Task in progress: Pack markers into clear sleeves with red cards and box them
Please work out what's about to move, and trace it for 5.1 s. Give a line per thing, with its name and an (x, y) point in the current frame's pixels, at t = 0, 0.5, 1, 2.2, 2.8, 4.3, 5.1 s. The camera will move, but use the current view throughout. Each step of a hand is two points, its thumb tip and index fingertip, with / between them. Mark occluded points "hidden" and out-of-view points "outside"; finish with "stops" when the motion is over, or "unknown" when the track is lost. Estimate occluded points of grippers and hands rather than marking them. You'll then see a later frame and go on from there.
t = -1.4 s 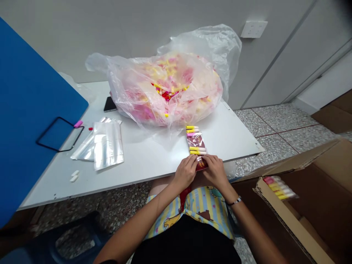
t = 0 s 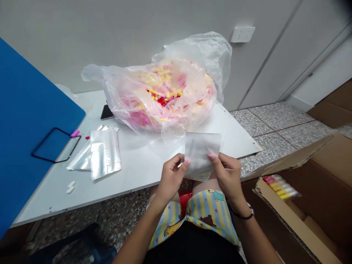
clear sleeve with red card and markers: (201, 155) (215, 142) (197, 162) (195, 161) (194, 164) stops
left hand: (191, 160)/(188, 167) (195, 158)/(199, 160) (197, 172)/(199, 157) (194, 169)/(192, 154) (183, 172)/(184, 170) (193, 156)/(193, 156) (190, 156)/(193, 155)
right hand: (210, 155)/(212, 170) (216, 150)/(211, 150) (227, 157)/(225, 154) (213, 153)/(217, 155) (212, 160)/(216, 161) (201, 161)/(204, 149) (204, 156)/(207, 150)

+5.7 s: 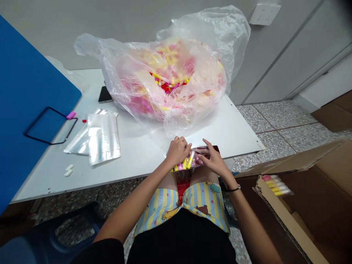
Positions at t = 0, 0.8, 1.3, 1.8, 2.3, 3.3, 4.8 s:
clear sleeve with red card and markers: (193, 158) (191, 160) (191, 160) (189, 160) (188, 160) (187, 157) (172, 157)
left hand: (191, 145)/(187, 151) (185, 153)/(193, 153) (194, 154)/(192, 153) (186, 152)/(192, 151) (189, 147)/(187, 153) (183, 166)/(180, 144) (181, 153)/(183, 147)
right hand: (199, 155)/(202, 139) (202, 153)/(201, 141) (205, 150)/(206, 146) (203, 150)/(205, 137) (205, 150)/(204, 142) (206, 145)/(205, 142) (161, 93)/(154, 92)

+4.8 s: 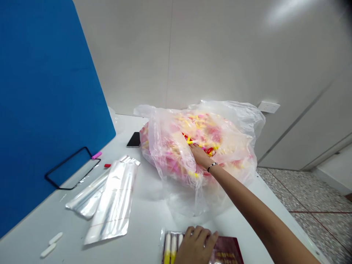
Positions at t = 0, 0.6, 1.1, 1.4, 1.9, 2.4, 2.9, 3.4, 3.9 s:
clear sleeve with red card and markers: (201, 251) (204, 257) (204, 257) (204, 255) (206, 253) (207, 255) stops
white marker with yellow cap: hidden hidden hidden (250, 168) (266, 236) (275, 244) (274, 256) (261, 247) (249, 253)
white marker with red cap: hidden hidden hidden (248, 174) (271, 251) (265, 258) stops
left hand: (214, 247)/(217, 235) outside/(221, 242) outside/(221, 239) outside/(220, 238) outside/(223, 233) outside/(239, 231) outside/(236, 230) outside/(237, 229) outside/(240, 235)
right hand: (194, 153)/(187, 150) (199, 159)/(196, 157) (202, 158)/(201, 156) (237, 164)/(231, 160) (256, 231)/(252, 230) (270, 241)/(262, 230) outside/(273, 252) (266, 248)/(264, 241) (249, 243)/(245, 224)

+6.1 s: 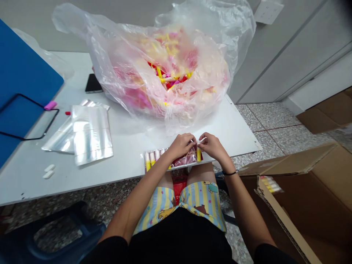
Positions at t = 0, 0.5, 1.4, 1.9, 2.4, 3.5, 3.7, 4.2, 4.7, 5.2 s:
white marker with yellow cap: (199, 152) (199, 152) (199, 155) (206, 145) (200, 148) (196, 154) (195, 154) (197, 154) (194, 155) (192, 155)
right hand: (200, 145)/(199, 142) (200, 145)/(195, 143) (207, 161)/(203, 158) (206, 152)/(206, 135) (201, 151)/(201, 138) (197, 149)/(197, 148) (194, 152)/(196, 145) (197, 149)/(199, 144) (195, 149)/(197, 142) (194, 151)/(198, 141)

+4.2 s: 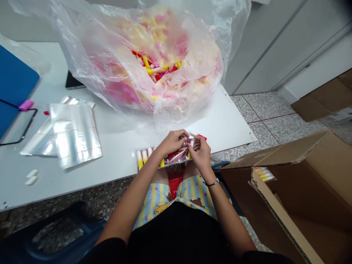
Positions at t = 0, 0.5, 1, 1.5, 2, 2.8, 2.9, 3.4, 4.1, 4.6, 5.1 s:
white marker with yellow cap: (190, 150) (187, 151) (185, 151) (180, 150) (181, 151) (176, 152) (175, 152) (172, 153) (168, 154) stops
white marker with red cap: (199, 136) (199, 136) (199, 136) (199, 136) (199, 136) (199, 136) (199, 136) (199, 136) (195, 135) (200, 140) (195, 144)
left hand: (185, 139)/(190, 138) (186, 140)/(190, 139) (187, 140)/(190, 140) (187, 136)/(189, 137) (192, 132)/(193, 133) (185, 133)/(186, 138) stops
right hand: (190, 145)/(192, 140) (188, 145)/(190, 138) (186, 147)/(191, 136) (185, 148)/(188, 137) (184, 145)/(190, 127) (182, 148)/(185, 128) (182, 147)/(184, 127) (181, 147)/(179, 129) (194, 133)/(189, 123) (201, 142)/(192, 132) (195, 141)/(196, 132)

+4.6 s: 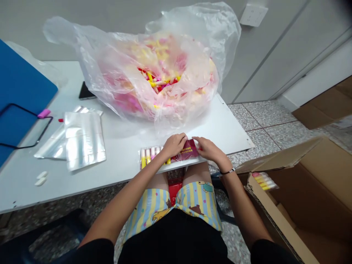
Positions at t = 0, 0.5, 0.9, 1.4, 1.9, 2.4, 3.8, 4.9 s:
clear sleeve with red card and markers: (168, 155) (168, 155) (168, 155) (168, 155) (167, 156) (167, 156) (171, 156) (173, 167)
white marker with yellow cap: (168, 158) (168, 158) (168, 159) (169, 159) (168, 159) (169, 159) (174, 155) (179, 163)
white marker with red cap: (197, 145) (193, 148) (191, 152) (191, 152) (189, 151) (186, 151) (188, 145) (184, 155)
left hand: (186, 138)/(187, 142) (185, 138)/(189, 141) (186, 139)/(189, 141) (185, 139)/(189, 141) (186, 139)/(189, 141) (186, 139)/(189, 141) (186, 137)/(191, 136) (185, 135)/(186, 138)
right hand: (199, 148)/(191, 138) (193, 146)/(194, 138) (191, 144)/(190, 140) (190, 147)/(192, 143) (188, 147)/(188, 143) (187, 146)/(187, 143) (191, 141)/(188, 142) (188, 151)/(186, 144)

